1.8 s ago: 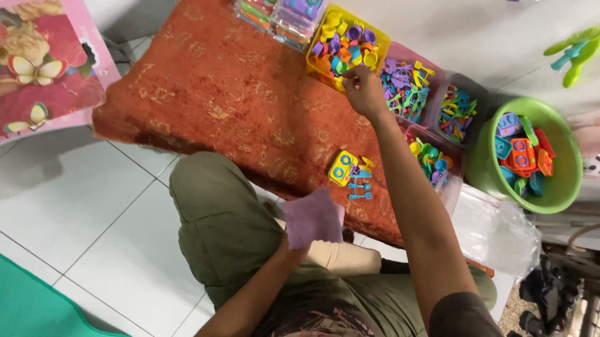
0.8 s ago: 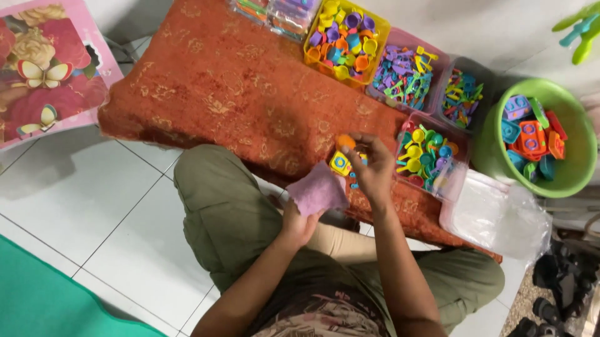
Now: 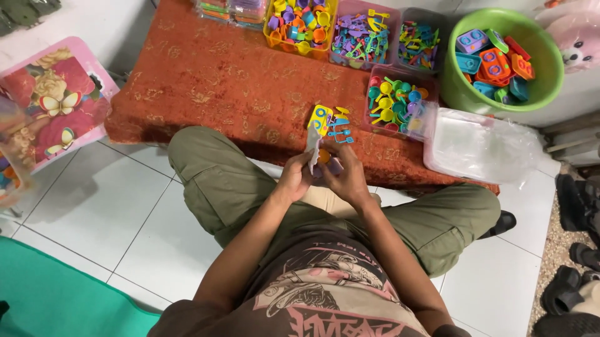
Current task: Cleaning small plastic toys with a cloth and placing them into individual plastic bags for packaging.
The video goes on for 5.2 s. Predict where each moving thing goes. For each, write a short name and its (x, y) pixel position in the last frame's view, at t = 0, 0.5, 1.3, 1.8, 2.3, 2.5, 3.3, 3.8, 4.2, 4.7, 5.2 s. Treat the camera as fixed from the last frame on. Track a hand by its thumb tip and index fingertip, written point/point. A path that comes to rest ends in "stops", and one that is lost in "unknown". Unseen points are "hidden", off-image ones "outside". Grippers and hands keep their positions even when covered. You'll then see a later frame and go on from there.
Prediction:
purple cleaning cloth: (315, 153) (317, 148) (321, 153) (326, 153) (328, 153) (332, 158) (350, 159) (347, 162) (352, 157) stops
small orange toy cup: (323, 155) (329, 153) (327, 148) (331, 145) (333, 146) (337, 151) (337, 154) (335, 152) (333, 160) (334, 153) (335, 161)
left hand: (316, 146)/(318, 154) (318, 146)/(317, 154) (319, 140)/(323, 147) (321, 149)/(320, 154) (324, 149)/(322, 150) (326, 153)/(329, 150) (342, 163)/(337, 147) (339, 161)/(338, 145) (337, 165)/(340, 149) (341, 164)/(334, 146) (337, 169)/(345, 151)
right hand: (319, 165)/(323, 144) (322, 161)/(326, 143) (326, 160)/(346, 131) (332, 167)/(332, 166) (337, 158)/(334, 162) (343, 156)/(340, 161) (343, 158)/(346, 172) (342, 158)/(343, 169) (340, 160)/(347, 154) (348, 160)/(354, 153) (341, 162)/(350, 153)

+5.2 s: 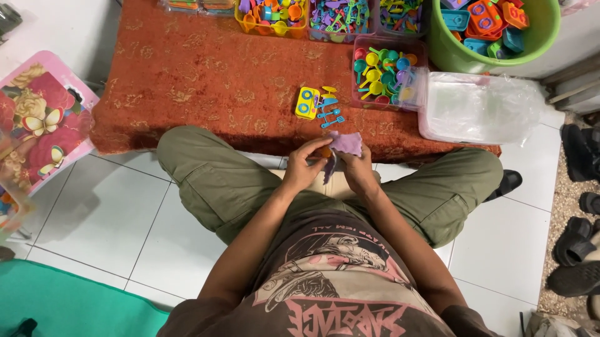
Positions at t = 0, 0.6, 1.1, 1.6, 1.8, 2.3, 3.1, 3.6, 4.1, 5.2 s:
purple cleaning cloth: (342, 149) (341, 149) (344, 149) (341, 143) (340, 146) (323, 149) (313, 147) (316, 145) (313, 143) (323, 140)
small orange toy cup: (324, 152) (324, 145) (325, 149) (317, 150) (309, 149) (309, 152) hidden hidden hidden hidden
left hand: (327, 160)/(333, 140) (331, 155)/(326, 137) (326, 159)/(331, 140) (322, 159)/(322, 139) (315, 157)/(309, 137) (313, 160)/(310, 140) (307, 156)/(309, 138) (303, 152)/(303, 136) (304, 149)/(303, 134) (317, 155)/(313, 139)
right hand: (332, 152)/(339, 141) (329, 151)/(339, 142) (332, 147)/(342, 146) (328, 150)/(339, 142) (332, 153)/(339, 144) (308, 166)/(314, 166) (310, 167)/(314, 160) (493, 330)/(491, 304) unknown

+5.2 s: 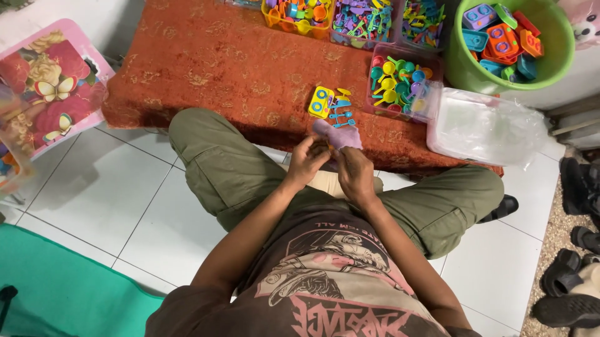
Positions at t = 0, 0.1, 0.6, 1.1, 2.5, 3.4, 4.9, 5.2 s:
purple cleaning cloth: (339, 138) (334, 134) (342, 123) (338, 148) (388, 54) (382, 23) (376, 16) (374, 20)
small orange toy cup: hidden hidden (333, 132) (325, 122) hidden outside hidden hidden
left hand: (331, 153)/(328, 137) (331, 149)/(330, 137) (333, 135)/(333, 125) (325, 126)/(322, 112) (375, 61)/(377, 70) outside (365, 4)/(358, 31) (364, 9)/(354, 33)
right hand: (338, 153)/(336, 158) (335, 154)/(333, 161) (341, 139)/(342, 142) (351, 138)/(346, 143) (378, 90)/(384, 76) (376, 47)/(378, 6) (367, 53)/(360, 26) (362, 55)/(363, 48)

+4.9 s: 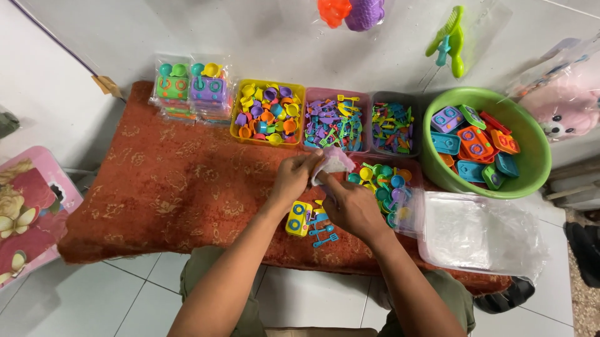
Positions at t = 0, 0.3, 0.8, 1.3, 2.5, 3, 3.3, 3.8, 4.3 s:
purple cleaning cloth: (333, 163) (332, 164) (331, 194) (321, 180) (324, 187) (336, 174) (326, 176) (338, 175) (331, 199)
small orange toy cup: hidden hidden (327, 160) hidden (325, 159) (320, 158) (321, 159) (330, 166) (341, 171)
left hand: (320, 152)/(317, 175) (320, 155)/(314, 174) (324, 167)/(332, 154) (316, 156)/(318, 170) (324, 167)/(332, 152) (317, 154)/(321, 141) (323, 160)/(317, 152) (329, 172)/(330, 166) (336, 179)/(341, 176)
right hand: (329, 198)/(317, 175) (324, 199)/(324, 193) (340, 188)/(327, 168) (320, 204)/(315, 174) (331, 192)/(328, 163) (337, 174)/(336, 179) (317, 186)/(320, 169) (324, 190)/(334, 170) (343, 181)/(337, 174)

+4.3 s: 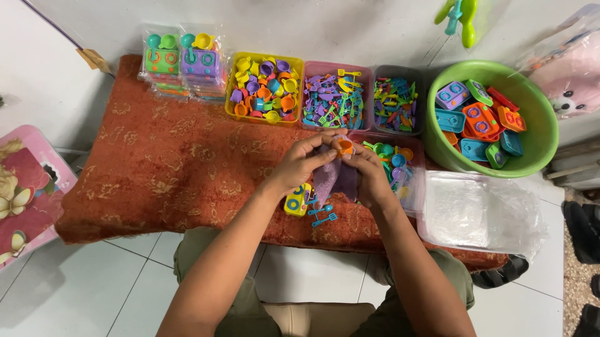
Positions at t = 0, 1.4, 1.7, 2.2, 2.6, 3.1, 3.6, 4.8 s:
purple cleaning cloth: (333, 175) (339, 162) (345, 170) (349, 147) (350, 151) (347, 150) (348, 147) (342, 155)
small orange toy cup: (344, 146) (321, 140) (327, 153) (331, 141) (333, 149) (335, 142) hidden hidden
left hand: (339, 154)/(344, 151) (315, 136)/(320, 135) (326, 144)/(333, 149) (339, 147)/(332, 132) (336, 158)/(338, 135) (331, 151)/(344, 129) (332, 150)/(343, 131) (334, 153)/(341, 134)
right hand: (346, 157)/(339, 149) (369, 148)/(350, 139) (346, 156)/(347, 146) (352, 147)/(354, 142) (347, 145)/(355, 141) (349, 153)/(353, 142) (346, 148)/(354, 141) (351, 145)/(354, 138)

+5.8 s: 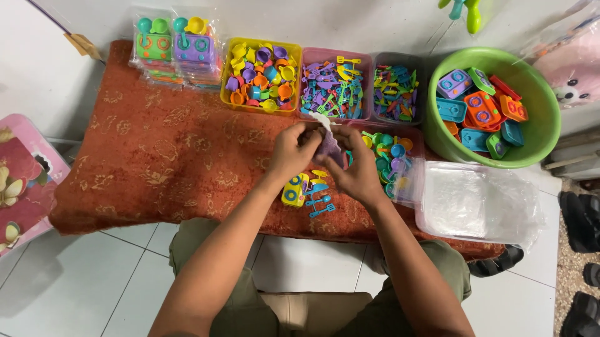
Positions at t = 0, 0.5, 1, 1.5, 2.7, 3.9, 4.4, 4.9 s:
purple cleaning cloth: (327, 144) (363, 139) (338, 152) (307, 149) (326, 163) (332, 153) (333, 143) (331, 141)
small green toy pan: hidden hidden hidden (378, 136) (319, 151) (332, 147) hidden hidden
left hand: (322, 133)/(326, 126) (319, 153)/(320, 144) (335, 158)/(328, 140) (312, 131)/(312, 124) (311, 135)/(324, 134) (326, 146)/(329, 141) (330, 153)/(330, 145) (325, 147)/(323, 143)
right hand: (316, 162)/(333, 127) (380, 127)/(381, 127) (362, 133)/(364, 123) (386, 137)/(385, 135) (348, 138)/(347, 128) (347, 136)/(352, 130) (342, 143)/(346, 130) (341, 146)/(345, 141)

